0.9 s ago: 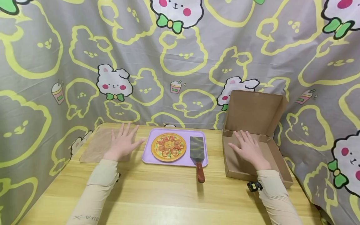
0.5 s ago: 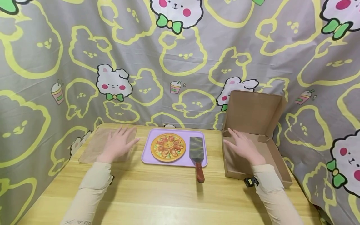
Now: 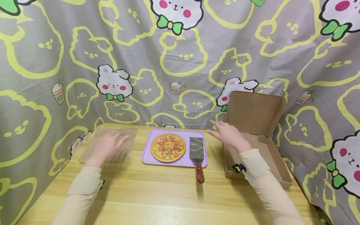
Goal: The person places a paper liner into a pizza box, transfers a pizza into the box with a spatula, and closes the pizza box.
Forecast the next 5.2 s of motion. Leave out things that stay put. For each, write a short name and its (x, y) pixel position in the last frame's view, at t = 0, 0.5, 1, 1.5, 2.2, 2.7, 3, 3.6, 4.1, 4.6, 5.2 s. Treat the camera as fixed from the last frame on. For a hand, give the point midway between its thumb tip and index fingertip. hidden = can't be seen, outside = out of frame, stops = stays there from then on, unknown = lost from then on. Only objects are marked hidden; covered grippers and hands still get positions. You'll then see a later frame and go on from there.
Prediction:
brown paper liner: (115, 149) (115, 149) (115, 149) (115, 149) (115, 149) (115, 149) (115, 149) (111, 142) stops
left hand: (126, 135) (112, 137) (98, 139) (86, 143) (83, 144) (82, 147) (79, 151) (80, 154) (82, 155) stops
right hand: (209, 126) (188, 120) (163, 118) (143, 121) (133, 134) (127, 147) (126, 148) (126, 149) (126, 150) (127, 151) (129, 151)

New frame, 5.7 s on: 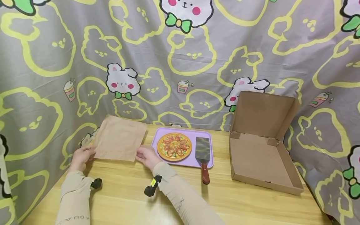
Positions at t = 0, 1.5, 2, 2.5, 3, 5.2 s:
brown paper liner: (120, 139) (141, 118) (155, 109) (177, 108) (201, 108) (267, 149)
left hand: (92, 150) (117, 133) (132, 125) (153, 124) (177, 124) (244, 161)
right hand: (136, 149) (163, 126) (178, 119) (200, 118) (224, 118) unknown

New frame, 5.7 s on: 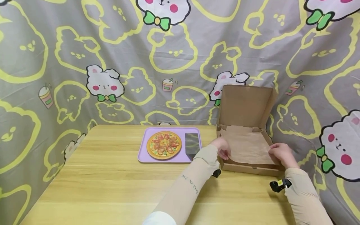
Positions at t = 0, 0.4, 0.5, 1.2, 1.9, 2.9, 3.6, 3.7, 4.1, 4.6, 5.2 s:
left hand: (231, 156) (232, 152) (232, 151) (252, 140) (244, 150) (243, 153) (244, 129) (240, 127) (234, 127) (230, 132) (233, 127)
right hand: (273, 152) (273, 151) (273, 151) (270, 141) (246, 135) (250, 140) (252, 144) (252, 149) (250, 159) (258, 159) (261, 155)

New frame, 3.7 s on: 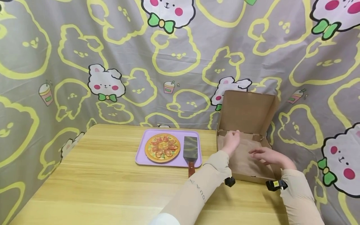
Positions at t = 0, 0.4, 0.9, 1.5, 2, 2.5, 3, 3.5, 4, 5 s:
left hand: (241, 133) (235, 133) (230, 137) (233, 132) (238, 125) (232, 118) (208, 116) (185, 126) (165, 133) (131, 137)
right hand: (252, 155) (249, 166) (258, 166) (261, 163) (262, 155) (258, 151) (247, 150) (232, 150) (216, 151) (195, 162)

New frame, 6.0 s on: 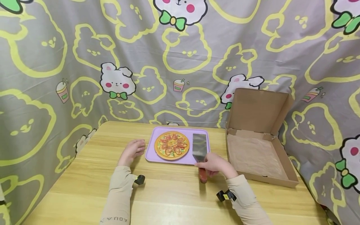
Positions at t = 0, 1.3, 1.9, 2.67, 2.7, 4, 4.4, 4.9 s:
metal spatula with wooden handle: (200, 153) (201, 153) (203, 147) (197, 138) (197, 138) (195, 138) (196, 140) (203, 137)
left hand: (143, 142) (143, 135) (155, 129) (186, 139) (187, 140) (197, 146) (201, 148) (206, 149)
right hand: (201, 170) (215, 168) (218, 164) (211, 155) (210, 155) (218, 151) (220, 149) (228, 147)

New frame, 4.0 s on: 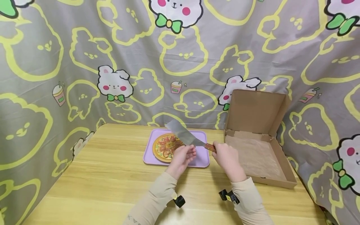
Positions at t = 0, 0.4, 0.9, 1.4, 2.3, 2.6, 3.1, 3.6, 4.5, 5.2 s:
metal spatula with wooden handle: (191, 139) (192, 142) (199, 139) (208, 137) (211, 137) (210, 138) (209, 138) (214, 140) (213, 147) (205, 143)
left hand: (194, 148) (198, 150) (203, 151) (184, 136) (142, 132) (142, 138) (145, 145) (145, 148) stops
right hand: (215, 153) (217, 151) (225, 148) (233, 146) (237, 147) (236, 147) (237, 145) (244, 142) (237, 141) (226, 132)

